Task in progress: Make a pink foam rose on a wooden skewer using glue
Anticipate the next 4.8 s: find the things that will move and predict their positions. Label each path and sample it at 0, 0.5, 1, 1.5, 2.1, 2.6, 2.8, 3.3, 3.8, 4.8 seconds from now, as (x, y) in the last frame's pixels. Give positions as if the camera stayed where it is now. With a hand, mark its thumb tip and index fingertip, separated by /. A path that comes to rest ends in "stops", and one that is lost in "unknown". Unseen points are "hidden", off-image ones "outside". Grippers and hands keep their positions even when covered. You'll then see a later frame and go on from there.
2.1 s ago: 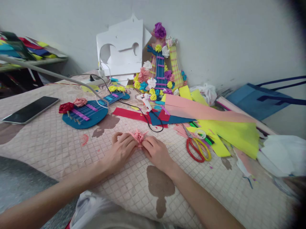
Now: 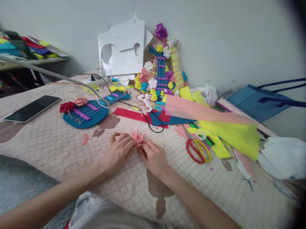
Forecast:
right hand: (140, 148)/(141, 150) (142, 149)/(142, 150) (141, 148)/(141, 148) (141, 148)/(140, 147) (141, 148)/(140, 148) (140, 148)/(141, 148) (140, 149)/(140, 150) (139, 151)/(143, 154) (137, 154)/(137, 156) (140, 148)/(140, 149)

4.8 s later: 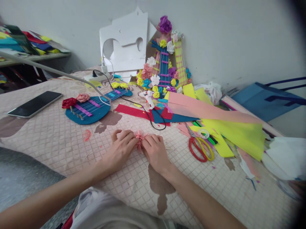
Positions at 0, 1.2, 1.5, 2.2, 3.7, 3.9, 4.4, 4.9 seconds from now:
pink foam rose: (139, 139) (139, 139) (139, 139) (134, 140) (133, 139) stops
wooden skewer: (168, 149) (151, 145) (160, 144) (174, 124) (173, 128) stops
white hot glue gun: (148, 97) (148, 97) (148, 97) (148, 97) (157, 145) (155, 145) (152, 144) (152, 145)
left hand: (136, 143)/(140, 144) (136, 143)/(138, 144) (135, 142)/(138, 144) (127, 144)/(132, 144) stops
right hand: (142, 145)/(141, 146) (157, 147)/(155, 147) (174, 146)/(171, 148) (178, 126)/(175, 125) (162, 154)/(164, 156) (160, 152)/(164, 154) (157, 153)/(161, 154) (158, 152)/(162, 155)

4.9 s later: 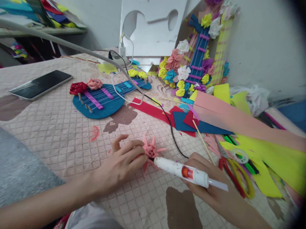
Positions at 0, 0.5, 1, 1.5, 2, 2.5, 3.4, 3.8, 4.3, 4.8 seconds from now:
white hot glue gun: (182, 172) (187, 173) (190, 174) (201, 169) (184, 94) (173, 90) (172, 93) stops
left hand: (143, 158)/(150, 161) (144, 155)/(149, 159) (146, 153)/(147, 156) (145, 149)/(147, 146) stops
right hand: (184, 178)/(190, 183) (188, 180)/(192, 183) (189, 180)/(194, 184) (195, 176)/(203, 177) (179, 102)/(180, 103) (172, 99)/(176, 95) (161, 167)/(150, 156) (160, 167)/(149, 156) (174, 165)/(169, 157) (179, 155)/(179, 160)

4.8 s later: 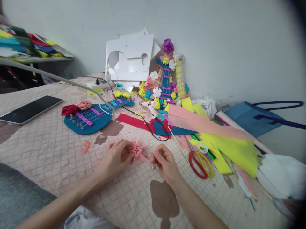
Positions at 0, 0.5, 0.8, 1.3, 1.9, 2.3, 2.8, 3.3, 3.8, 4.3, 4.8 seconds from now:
pink foam rose: (137, 151) (137, 151) (147, 144) (151, 144) (150, 145) (150, 145) (150, 145) (150, 145) (150, 145) (150, 146) (149, 142)
wooden skewer: (179, 146) (179, 146) (179, 146) (179, 146) (177, 141) (174, 139) (181, 135) (162, 148) (158, 146) (154, 149) (158, 144)
left hand: (131, 154)/(133, 150) (131, 154)/(133, 149) (142, 147)/(145, 140) (147, 144)/(149, 136) (145, 134)/(146, 131) (145, 133)/(146, 130) (144, 131)/(144, 133) (144, 147)/(140, 148) (143, 148)/(137, 149) (143, 145)/(138, 146) (141, 133)/(144, 132)
right hand: (155, 151)/(156, 155) (144, 158)/(143, 159) (155, 151)/(153, 153) (157, 150)/(156, 151) (176, 139)/(171, 139) (180, 141)/(180, 140) (184, 139)/(182, 140) (160, 151)/(161, 152) (164, 150)/(161, 149) (158, 153)/(159, 156) (164, 149)/(162, 150)

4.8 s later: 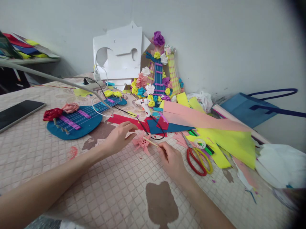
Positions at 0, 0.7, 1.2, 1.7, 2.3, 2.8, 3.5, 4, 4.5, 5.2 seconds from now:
pink foam rose: (142, 142) (148, 140) (146, 142) (146, 143) (144, 141) (147, 144) (146, 148) (144, 147) stops
wooden skewer: (153, 144) (149, 151) (148, 151) (149, 154) (147, 152) (146, 156) (146, 162) (147, 160) (146, 159) (144, 159)
left hand: (134, 134)/(137, 133) (145, 156)/(148, 150) (146, 152)/(146, 150) (145, 148)/(144, 148) (140, 140)/(141, 140) (143, 158)/(149, 154) (142, 157)/(145, 160) (141, 158)/(142, 161) (142, 158)/(146, 158) (141, 158)/(142, 161)
right hand: (159, 149)/(157, 150) (157, 152)/(153, 152) (155, 153)/(149, 152) (153, 156)/(152, 153) (153, 153)/(148, 153) (150, 159)/(146, 156) (146, 163)/(144, 160) (146, 164)/(147, 156) (149, 161)/(147, 159) (147, 162)/(145, 158)

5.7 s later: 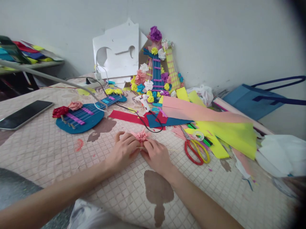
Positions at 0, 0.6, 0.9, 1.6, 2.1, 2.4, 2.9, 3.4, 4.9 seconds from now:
pink foam rose: (142, 137) (142, 139) (141, 139) (141, 140) (141, 141) (141, 142) (140, 142) (141, 142) (134, 143)
left hand: (139, 148)/(140, 148) (139, 147)/(141, 148) (138, 148)/(140, 149) (139, 149)/(140, 151) (138, 149)/(141, 149) (137, 148)/(139, 150) (137, 148)/(139, 150) (136, 148)/(138, 151) (128, 148)/(131, 151)
right hand: (142, 150)/(144, 148) (144, 148)/(142, 148) (143, 149)/(142, 149) (142, 150)/(142, 150) (142, 151)/(141, 151) (141, 150)/(142, 150) (141, 150)/(142, 150) (142, 150)/(141, 151) (145, 109)/(149, 106)

